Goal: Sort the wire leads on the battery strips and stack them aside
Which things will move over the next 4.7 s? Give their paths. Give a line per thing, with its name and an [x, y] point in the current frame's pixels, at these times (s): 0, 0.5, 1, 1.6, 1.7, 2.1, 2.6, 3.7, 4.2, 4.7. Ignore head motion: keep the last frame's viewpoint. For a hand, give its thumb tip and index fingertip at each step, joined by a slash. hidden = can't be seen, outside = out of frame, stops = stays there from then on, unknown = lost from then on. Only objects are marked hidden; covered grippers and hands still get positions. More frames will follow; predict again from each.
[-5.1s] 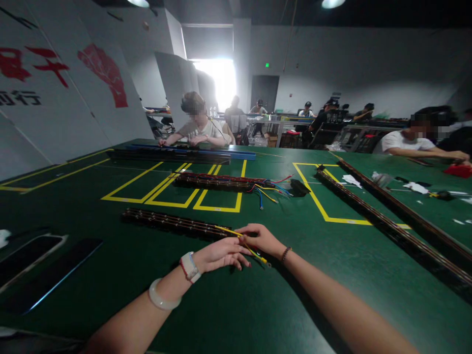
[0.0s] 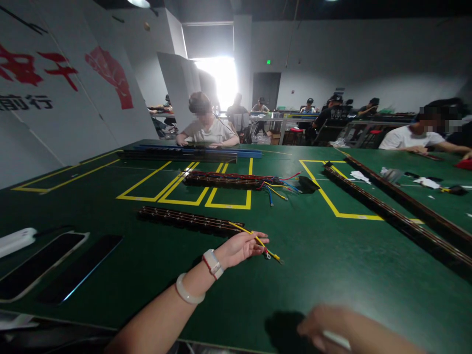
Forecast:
left hand: [258, 237]/[265, 237] [255, 232]/[262, 235] [257, 231]/[259, 238] [254, 226]/[255, 241] [254, 229]/[252, 244] [258, 235]/[253, 248] [263, 237]/[259, 251] [251, 226]/[258, 233] [256, 229]/[261, 232] [258, 231]/[260, 237]
right hand: [309, 315]/[299, 316] [257, 243]/[259, 238] [261, 223]/[255, 221] [262, 225]/[256, 220] [262, 225]/[257, 220] [263, 225]/[257, 222] [255, 233]/[251, 218] [254, 234]/[254, 232] [265, 231]/[263, 232] [264, 225]/[255, 222]

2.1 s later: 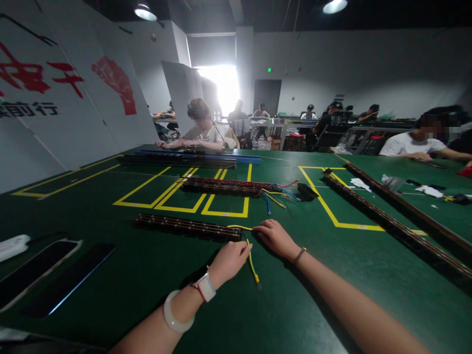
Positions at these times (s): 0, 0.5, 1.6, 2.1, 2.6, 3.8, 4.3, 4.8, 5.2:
left hand: [253, 246]/[249, 260] [258, 248]/[254, 263] [247, 236]/[254, 243] [251, 239]/[256, 243] [253, 242]/[256, 248] [252, 247]/[248, 256] [254, 246]/[248, 259] [249, 242]/[247, 253] [251, 238]/[249, 249]
right hand: [259, 234]/[253, 231] [251, 243]/[248, 227] [250, 245]/[250, 242] [261, 241]/[260, 243] [260, 235]/[252, 231] [252, 248]/[251, 236] [253, 236]/[250, 232] [254, 237]/[252, 237] [250, 248]/[251, 246]

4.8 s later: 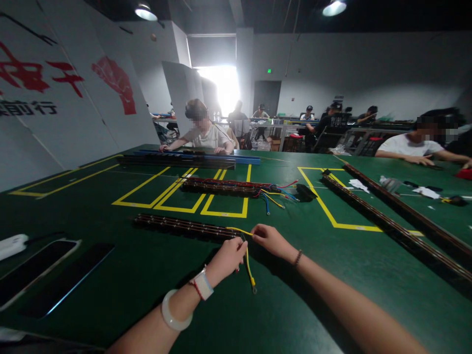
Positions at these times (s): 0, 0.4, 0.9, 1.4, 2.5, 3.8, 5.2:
short battery strip with yellow leads: [187, 227] [187, 227] [186, 228] [185, 227] [188, 228] [188, 227] [218, 197]
right hand: [253, 237]/[251, 237] [249, 249]/[250, 246] [252, 246]/[249, 245] [258, 233]/[251, 230] [255, 236]/[253, 231] [235, 230]/[234, 229] [373, 228]/[381, 222]

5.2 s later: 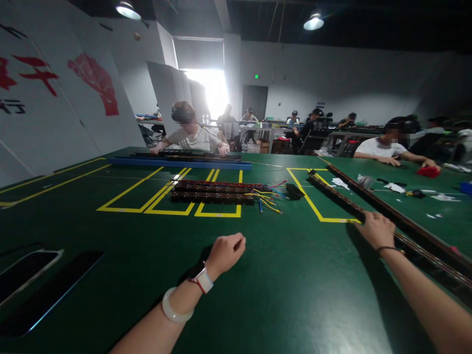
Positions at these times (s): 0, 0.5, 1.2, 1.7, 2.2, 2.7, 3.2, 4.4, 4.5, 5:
long battery strip with red and blue leads: [365, 215] [361, 212] [354, 187] [257, 217] [181, 225] [177, 227] [187, 227] [184, 221] stops
left hand: [245, 241]/[243, 251] [244, 241]/[243, 250] [246, 243]/[245, 253] [255, 267]/[252, 274] [253, 267]/[249, 277] [252, 254]/[251, 266] [264, 247]/[267, 262] [259, 241]/[260, 245] [259, 240]/[261, 245] [261, 240]/[268, 248]
right hand: [354, 220]/[360, 214] [376, 228]/[387, 236] [386, 210]/[400, 203] [273, 226]/[277, 211] [196, 234]/[207, 225] [251, 227]/[251, 219] [267, 240]/[267, 244] [260, 253]/[256, 247] [262, 252]/[258, 247] [265, 233]/[261, 234]

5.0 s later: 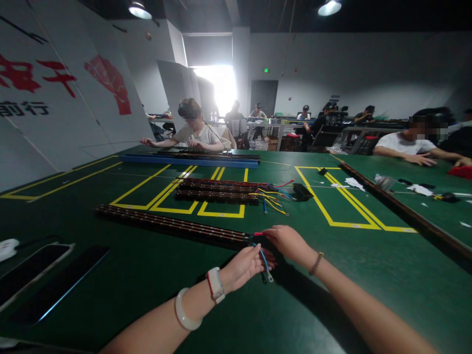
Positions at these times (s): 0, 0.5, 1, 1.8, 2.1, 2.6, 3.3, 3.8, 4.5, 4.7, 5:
left hand: [262, 244]/[270, 253] [261, 247]/[270, 257] [264, 251]/[262, 272] [262, 250]/[260, 272] [262, 249]/[262, 270] [261, 248]/[264, 255] [261, 245]/[265, 250] [262, 247]/[265, 253] [259, 245]/[265, 253] [260, 246]/[263, 255] [261, 247]/[262, 261]
right hand: [268, 236]/[263, 237] [264, 235]/[258, 231] [265, 236]/[258, 231] [261, 268]/[257, 243] [263, 277]/[256, 251] [268, 261]/[255, 242] [262, 261]/[256, 249] [265, 253]/[257, 244] [267, 232]/[263, 230] [265, 235]/[261, 231] [264, 240]/[261, 230]

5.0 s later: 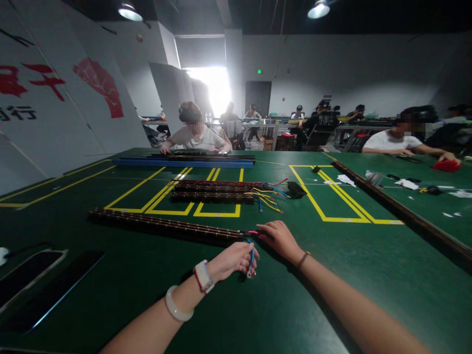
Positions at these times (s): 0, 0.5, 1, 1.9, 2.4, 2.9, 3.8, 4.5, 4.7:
right hand: [260, 237]/[257, 227] [259, 239]/[256, 230] [253, 263]/[252, 235] [259, 250]/[252, 245] [250, 260]/[254, 253] [257, 250]/[254, 247] [261, 235]/[256, 228] [260, 239]/[256, 232] [252, 260]/[249, 234]

